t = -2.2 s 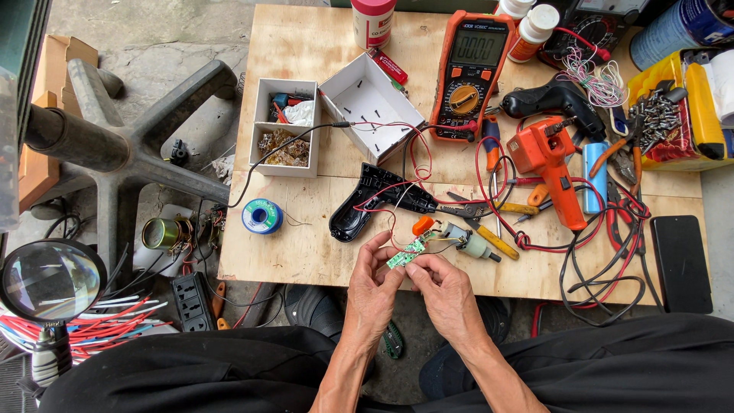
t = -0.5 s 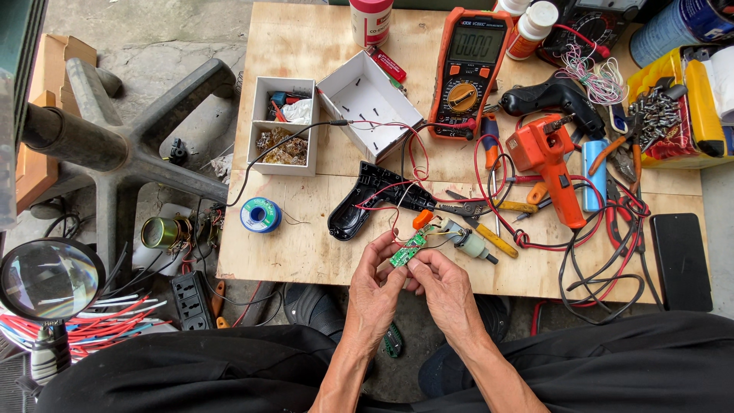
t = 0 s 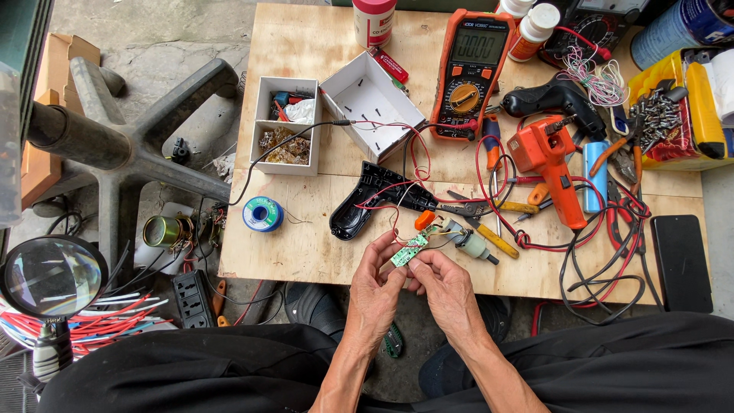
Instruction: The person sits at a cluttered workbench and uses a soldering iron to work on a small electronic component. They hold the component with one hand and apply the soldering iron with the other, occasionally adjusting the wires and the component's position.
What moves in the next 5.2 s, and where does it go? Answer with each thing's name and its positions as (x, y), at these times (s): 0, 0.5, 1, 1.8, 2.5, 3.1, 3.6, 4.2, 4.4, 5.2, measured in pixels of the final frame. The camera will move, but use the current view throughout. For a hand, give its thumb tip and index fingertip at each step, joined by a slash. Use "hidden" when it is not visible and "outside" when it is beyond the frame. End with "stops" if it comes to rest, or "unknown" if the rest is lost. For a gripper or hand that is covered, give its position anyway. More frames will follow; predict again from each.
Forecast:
left hand: (403, 268)/(397, 234) (403, 268)/(398, 235) (403, 269)/(397, 234) (404, 268)/(404, 246) (405, 269)/(404, 247) (404, 269)/(404, 247) (403, 268)/(404, 244) stops
right hand: (414, 263)/(406, 267) (413, 262)/(407, 269) (413, 263)/(407, 270) (413, 263)/(406, 271) (413, 263)/(407, 271) (412, 264)/(406, 270) (428, 260)/(433, 257) (419, 249)/(418, 245) stops

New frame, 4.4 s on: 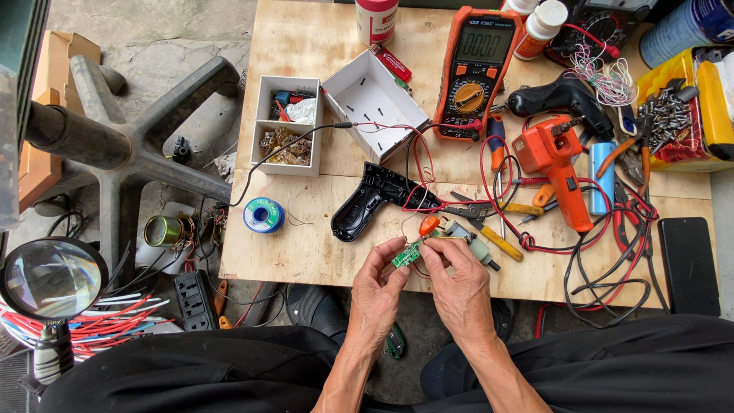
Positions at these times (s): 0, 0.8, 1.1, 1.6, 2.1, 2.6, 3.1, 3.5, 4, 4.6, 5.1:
small green circuit board with wires and purple battery: (408, 255) (408, 255) (409, 254) (414, 254) (416, 253) (413, 254) (415, 257) (414, 257) (413, 258) (406, 236) (412, 231)
small gray motor with pale green gearbox: (473, 244) (473, 244) (473, 244) (473, 244) (473, 244) (473, 244) (473, 244) (473, 244) (473, 244) (463, 235) (461, 234)
left hand: (407, 267)/(405, 242) (407, 267)/(404, 243) (408, 267)/(405, 242) (416, 267)/(405, 241) (418, 269)/(406, 238) (409, 269)/(407, 241) (407, 273)/(411, 242) (407, 272)/(412, 242) (410, 271)/(415, 242) (378, 242)/(370, 218) (418, 233)/(409, 209)
right hand: (425, 251)/(422, 246) (427, 248)/(422, 245) (429, 249)/(424, 246) (430, 250)/(423, 244) (431, 249)/(425, 243) (432, 252)/(430, 242) (433, 255)/(432, 246) (433, 255)/(429, 246) (433, 255)/(429, 246) (492, 238)/(480, 233) (461, 255)/(453, 241)

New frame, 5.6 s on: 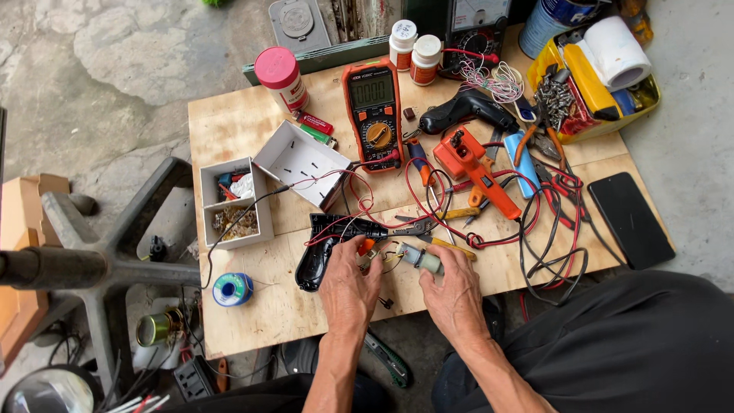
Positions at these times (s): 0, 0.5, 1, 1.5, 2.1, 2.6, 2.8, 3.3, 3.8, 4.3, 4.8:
right hand: (426, 273)/(428, 249) (419, 274)/(428, 246) (421, 275)/(428, 248) (424, 274)/(432, 250) (442, 283)/(445, 270) (446, 282)/(447, 274) (446, 282)/(447, 274) (446, 282)/(446, 275) (444, 282)/(449, 278) (446, 281)/(448, 273) (445, 280)/(448, 269)

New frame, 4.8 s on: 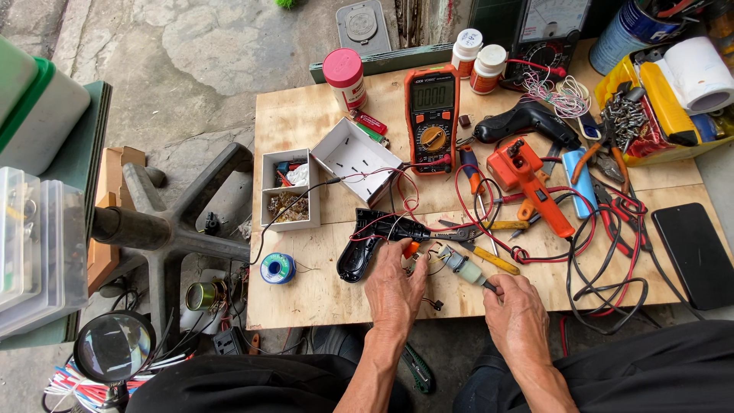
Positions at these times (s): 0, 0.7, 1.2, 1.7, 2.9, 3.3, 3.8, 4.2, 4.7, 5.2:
left hand: (422, 257)/(412, 241) (422, 257)/(410, 240) (421, 258)/(413, 243) (424, 259)/(415, 243) (425, 257)/(415, 242) (422, 268)/(413, 240) (409, 265)/(410, 239) stops

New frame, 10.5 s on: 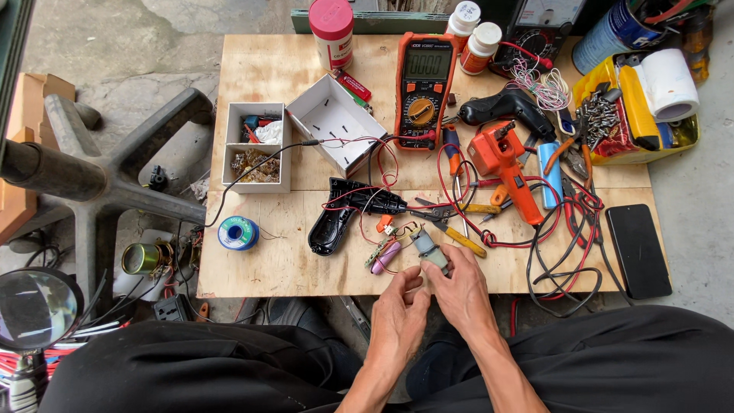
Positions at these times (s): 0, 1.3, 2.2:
small gray motor with pale green gearbox: (431, 252) (421, 258) (403, 254)
left hand: (423, 291)/(422, 270) (400, 252)/(417, 252) (390, 251)/(406, 240)
right hand: (428, 264)/(436, 254) (415, 271)/(429, 248) (408, 277)/(412, 262)

